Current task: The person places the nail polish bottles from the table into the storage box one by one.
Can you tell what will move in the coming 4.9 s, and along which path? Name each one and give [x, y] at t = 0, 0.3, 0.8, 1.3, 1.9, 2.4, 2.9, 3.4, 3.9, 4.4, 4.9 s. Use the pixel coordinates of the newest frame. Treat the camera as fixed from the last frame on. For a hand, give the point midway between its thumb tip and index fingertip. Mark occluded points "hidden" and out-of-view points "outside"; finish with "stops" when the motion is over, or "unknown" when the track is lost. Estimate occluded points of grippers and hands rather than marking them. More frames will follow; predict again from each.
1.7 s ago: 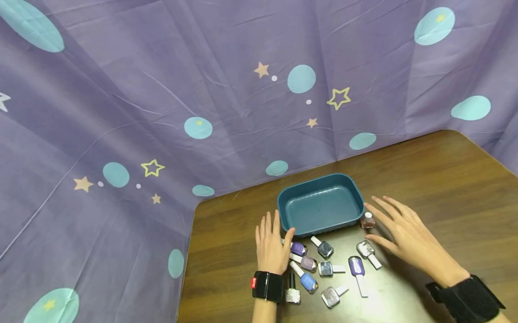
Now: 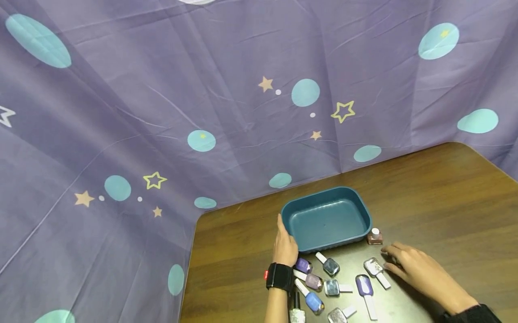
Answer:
reddish-brown nail polish bottle: [375, 237] [375, 237] [375, 237] [374, 237] [374, 237] [377, 235] [375, 231] [372, 226] [367, 224] [363, 221] [359, 223]
right hand: [377, 259] [376, 247] [372, 237] [368, 231] [369, 232] [374, 231] [371, 227] [368, 223] [363, 218] [359, 214] [354, 217]

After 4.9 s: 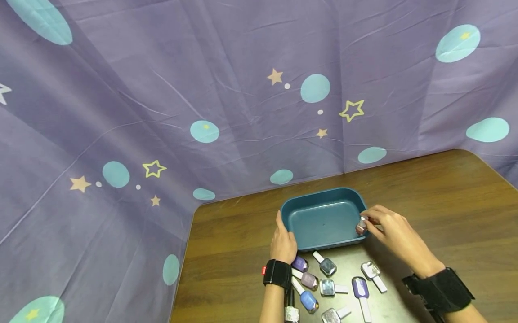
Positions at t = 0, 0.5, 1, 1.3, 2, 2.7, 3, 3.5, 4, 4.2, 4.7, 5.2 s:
right hand: [356, 220] [354, 223] [353, 225] [352, 227] [350, 224] [332, 229] [325, 232] [315, 242] [310, 254] [310, 257] [315, 265] [314, 269]

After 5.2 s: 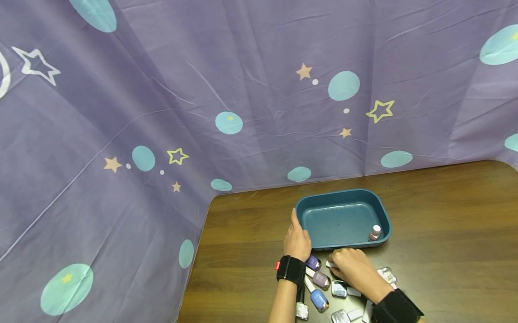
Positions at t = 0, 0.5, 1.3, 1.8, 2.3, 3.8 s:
right hand: [329, 268] [324, 265] [324, 261] [331, 254] [338, 242] [353, 235]

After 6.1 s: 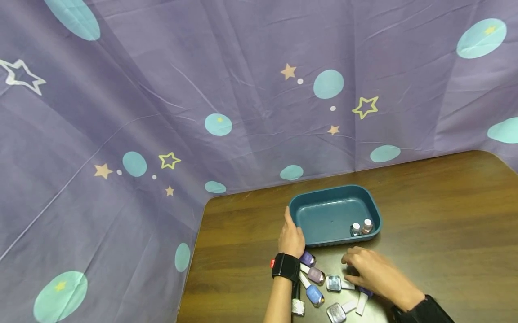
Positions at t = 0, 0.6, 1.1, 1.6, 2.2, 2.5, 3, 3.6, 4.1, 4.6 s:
dark blue glitter nail polish bottle: [337, 284] [337, 284] [336, 284] [337, 285] [340, 286] [342, 276] [343, 265] [337, 251] [337, 237] [339, 230]
right hand: [338, 272] [335, 285] [339, 290] [340, 286] [339, 283] [340, 274] [339, 264] [334, 250] [334, 236] [337, 231]

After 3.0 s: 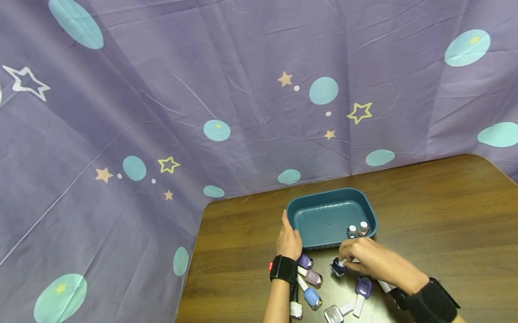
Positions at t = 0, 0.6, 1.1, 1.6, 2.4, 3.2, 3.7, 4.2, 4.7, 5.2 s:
dark blue glitter nail polish bottle: [340, 266] [334, 252] [333, 238] [336, 231] [341, 233] stops
right hand: [336, 265] [331, 251] [331, 238] [334, 232] [335, 232] [336, 234] [332, 229] [312, 238] [305, 254] [302, 262]

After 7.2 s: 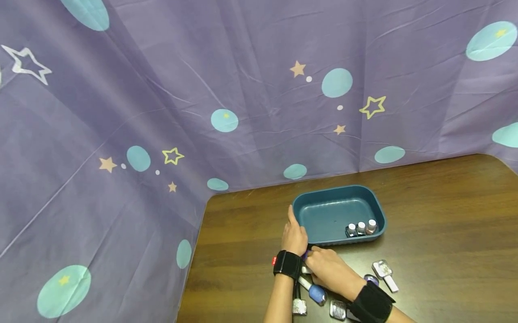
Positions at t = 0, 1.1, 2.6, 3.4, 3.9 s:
mauve nail polish bottle: [309, 271] [328, 253] [340, 230] stops
right hand: [307, 270] [322, 255] [332, 233] stops

